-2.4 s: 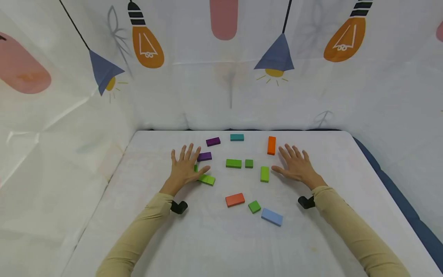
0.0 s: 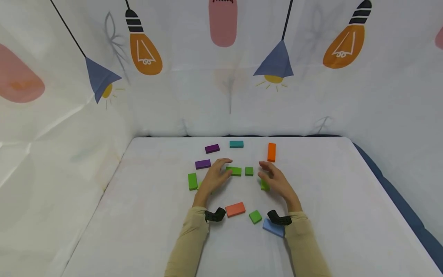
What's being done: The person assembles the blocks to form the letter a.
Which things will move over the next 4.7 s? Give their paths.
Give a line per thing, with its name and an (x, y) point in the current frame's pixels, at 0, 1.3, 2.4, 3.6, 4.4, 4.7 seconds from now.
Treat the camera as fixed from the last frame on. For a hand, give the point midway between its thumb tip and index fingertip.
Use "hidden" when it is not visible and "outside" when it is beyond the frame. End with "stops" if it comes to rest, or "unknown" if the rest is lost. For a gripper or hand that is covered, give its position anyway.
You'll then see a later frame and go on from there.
right hand: (261, 170) (252, 171) stops

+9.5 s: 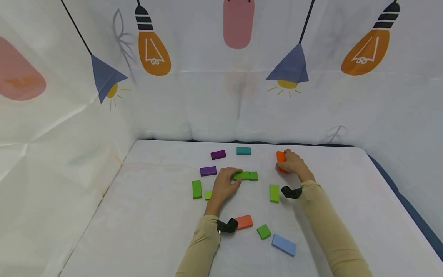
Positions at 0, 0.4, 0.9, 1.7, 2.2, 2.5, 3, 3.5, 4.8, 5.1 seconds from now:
long orange block: (281, 161) (281, 161) (278, 161) (274, 161) (271, 161) (270, 161) (266, 162) (263, 163) (256, 163) (255, 164)
right hand: (285, 159) (285, 157) (281, 157) (276, 158) (272, 158) (271, 158) (267, 159) (263, 160) (256, 161) (255, 161)

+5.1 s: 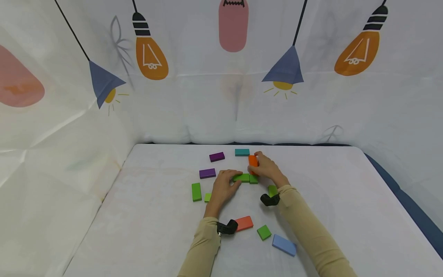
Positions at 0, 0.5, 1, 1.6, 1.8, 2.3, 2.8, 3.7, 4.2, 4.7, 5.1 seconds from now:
left hand: (242, 178) (243, 178) (244, 179) (245, 180) (245, 178) (239, 170) (244, 162) (247, 148) (246, 150) stops
right hand: (253, 161) (257, 173) (258, 175) stops

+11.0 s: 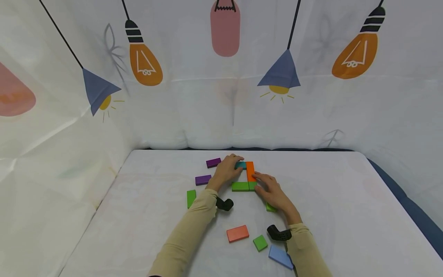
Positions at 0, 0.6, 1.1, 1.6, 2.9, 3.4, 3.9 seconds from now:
left hand: (244, 165) (241, 160) (233, 159) (224, 159) (218, 160) (218, 161) (220, 163)

